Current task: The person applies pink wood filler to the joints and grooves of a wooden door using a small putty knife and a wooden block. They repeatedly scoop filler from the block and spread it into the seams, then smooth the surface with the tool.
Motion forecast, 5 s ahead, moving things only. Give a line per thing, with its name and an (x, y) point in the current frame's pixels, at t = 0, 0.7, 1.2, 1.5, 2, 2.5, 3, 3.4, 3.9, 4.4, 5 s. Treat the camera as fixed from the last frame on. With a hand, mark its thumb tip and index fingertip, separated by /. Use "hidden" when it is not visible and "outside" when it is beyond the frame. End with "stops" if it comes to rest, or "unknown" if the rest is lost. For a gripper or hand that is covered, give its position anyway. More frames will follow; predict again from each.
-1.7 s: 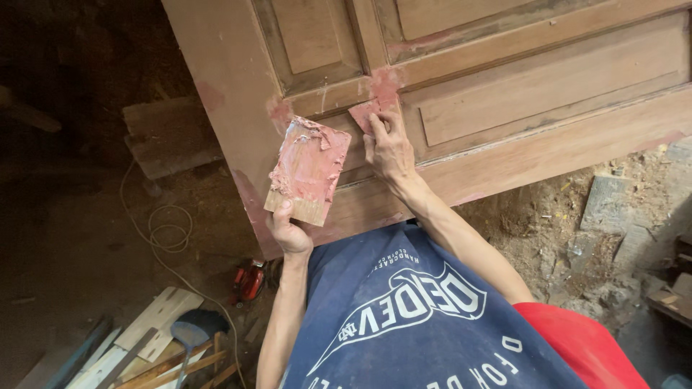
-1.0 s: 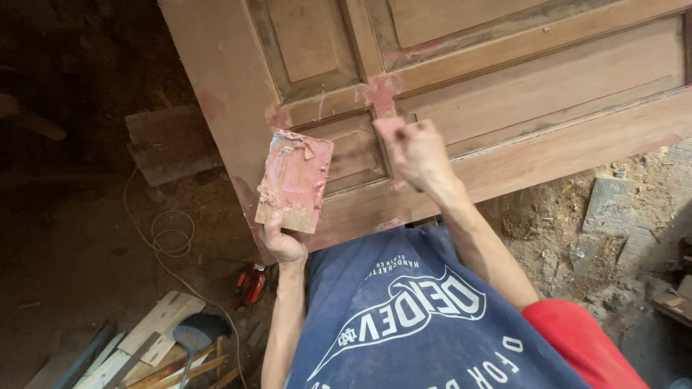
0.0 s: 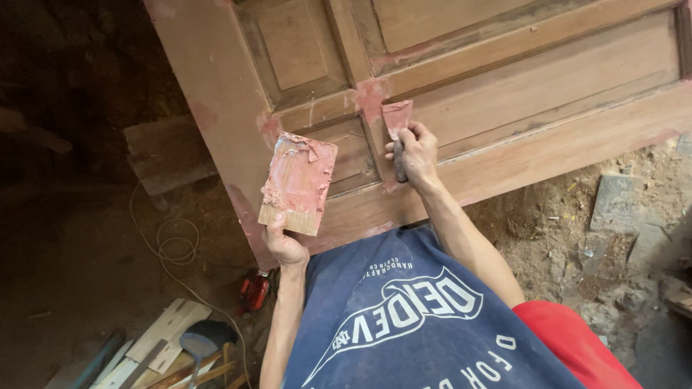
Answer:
wooden block with pink filler: (298, 184) (302, 185) (304, 182) (305, 186) (294, 182) (292, 183) (281, 233) (205, 304) (162, 330) (90, 289) outside
small putty knife: (399, 138) (387, 140) (394, 117) (383, 112) (391, 114) (365, 152) (295, 254) (187, 369) (182, 333) (122, 296) outside
left hand: (277, 216)/(276, 195) (277, 216)/(279, 195) (284, 216)/(284, 195) (287, 221)/(284, 200) (278, 216)/(270, 195) (306, 218)/(302, 212) (305, 262)/(299, 248) (227, 330)/(233, 333) (171, 364)/(173, 347) (110, 327)/(112, 328) (49, 212)/(58, 210)
right hand: (402, 128)/(397, 127) (393, 130)/(387, 128) (393, 122)/(390, 103) (380, 128)/(375, 104) (388, 113)/(380, 114) (359, 156)/(353, 141) (304, 256)/(283, 250) (204, 369)/(175, 369) (189, 309)/(175, 284) (232, 271)/(232, 240) (248, 255)/(264, 237)

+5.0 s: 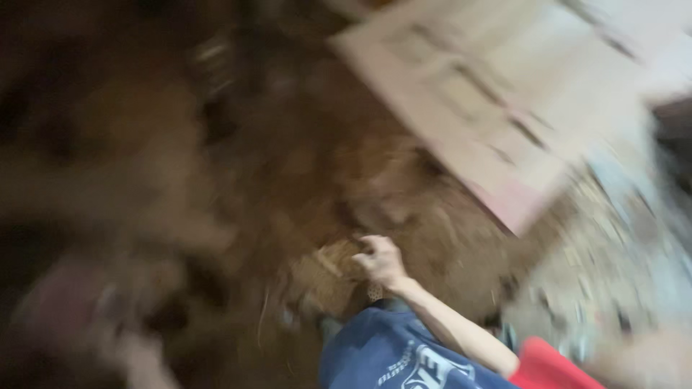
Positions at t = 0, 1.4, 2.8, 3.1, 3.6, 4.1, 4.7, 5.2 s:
paneled wooden door: (530, 76) (530, 76) outside outside outside outside outside outside
left hand: (196, 286)/(201, 285) (583, 144)/(587, 155) outside outside outside outside (690, 7)/outside (675, 122)/(671, 118)
right hand: (356, 257)/(362, 239) (624, 152)/(610, 158) outside outside outside outside outside outside/(683, 71)

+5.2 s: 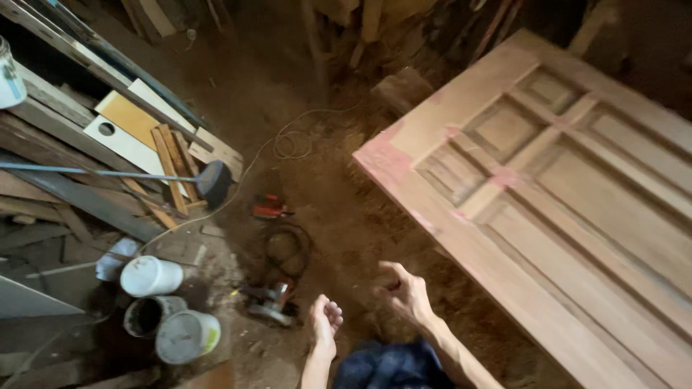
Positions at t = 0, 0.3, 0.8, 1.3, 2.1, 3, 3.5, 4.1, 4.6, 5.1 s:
small putty knife: hidden hidden outside outside (385, 22) (298, 175) (381, 311) outside (411, 371) (430, 374)
left hand: (323, 299)/(328, 302) (291, 242)/(298, 247) (265, 148)/(269, 157) (269, 142)/(271, 148) (297, 133)/(297, 139) (313, 166)/(311, 167) (391, 269)/(388, 269) (419, 336)/(424, 331) (435, 331)/(439, 326) (439, 334)/(442, 330)
right hand: (380, 292)/(384, 266) (332, 211)/(338, 179) (324, 101)/(326, 83) (354, 72)/(362, 67) (368, 105)/(372, 101) (287, 187)/(289, 195) (358, 299)/(359, 306) (406, 377)/(420, 386) (379, 358)/(396, 360) (410, 364)/(404, 355)

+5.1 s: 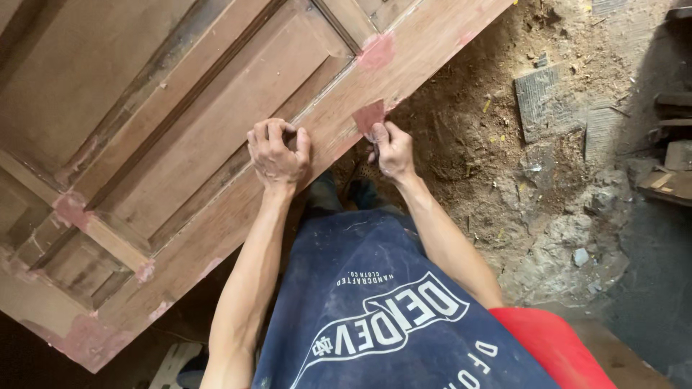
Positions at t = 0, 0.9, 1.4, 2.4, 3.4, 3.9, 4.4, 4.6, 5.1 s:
small putty knife: (374, 131) (373, 187) (296, 111) (288, 99) (267, 127) (259, 121) (271, 117) (275, 123) (264, 125)
left hand: (300, 130)/(289, 129) (288, 152)/(278, 152) (294, 168)/(282, 169) (291, 158)/(280, 162) (288, 162)/(279, 167) (288, 168)/(280, 174) stops
right hand: (379, 130)/(372, 138) (360, 172)/(360, 161) (306, 122)/(305, 98) (308, 107)/(298, 92) (285, 133)/(271, 113) (271, 128)/(260, 111) (290, 125)/(275, 104) (299, 130)/(281, 109) (298, 129)/(273, 104)

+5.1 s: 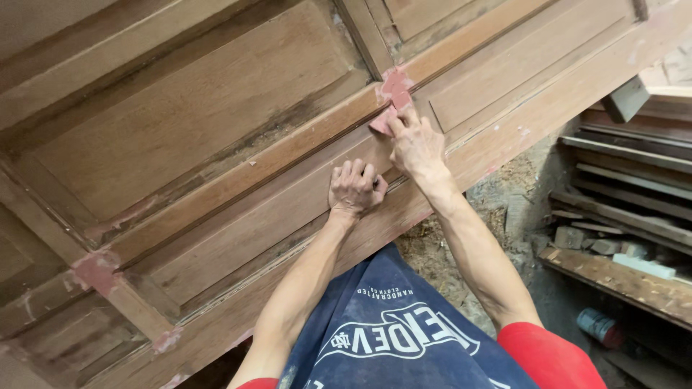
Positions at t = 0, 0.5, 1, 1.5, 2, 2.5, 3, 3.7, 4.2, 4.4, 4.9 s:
small putty knife: (393, 130) (398, 126) (420, 127) (421, 126) (427, 128) (428, 128) (436, 177) outside outside outside outside
left hand: (376, 174)/(368, 176) (376, 174)/(368, 176) (378, 178)/(371, 178) (378, 179)/(370, 183) (380, 181)/(372, 184) (380, 177)/(371, 175) (382, 173)/(372, 171) (328, 73)/(319, 75) (340, 60)/(331, 65) stops
right hand: (400, 144)/(389, 115) (399, 133)/(396, 116) (423, 133)/(421, 119) (419, 111)/(416, 113) (424, 114)/(421, 117) (433, 108)/(429, 112) (443, 160)/(436, 162) (389, 3)/outside outside outside outside

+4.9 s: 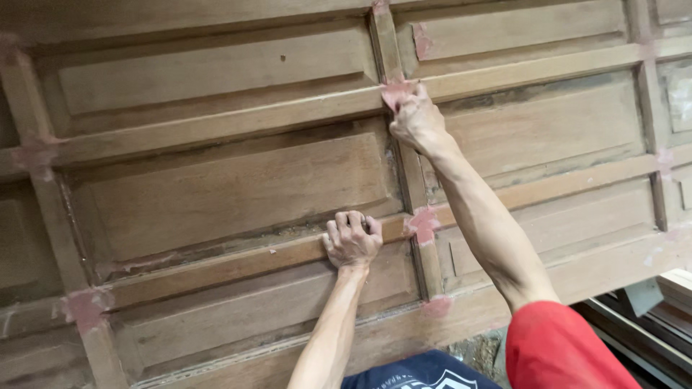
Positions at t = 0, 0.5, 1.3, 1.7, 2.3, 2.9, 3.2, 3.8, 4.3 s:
small putty knife: (402, 105) (393, 107) (439, 105) (408, 99) (368, 181) (426, 236) (383, 268) (140, 313) (126, 287)
left hand: (366, 217)/(358, 221) (367, 219)/(359, 223) (367, 224)/(359, 229) (365, 215)/(358, 219) (389, 222)/(376, 215) (380, 256)/(375, 247) (312, 298)/(310, 291) (108, 355)/(100, 350) (112, 356)/(105, 359)
right hand: (405, 109)/(397, 103) (383, 109)/(375, 101) (434, 120)/(426, 108) (399, 99)/(393, 94) (359, 173)/(358, 170) (421, 224)/(417, 219) (375, 263)/(367, 250) (144, 323)/(133, 310) (133, 304)/(111, 283)

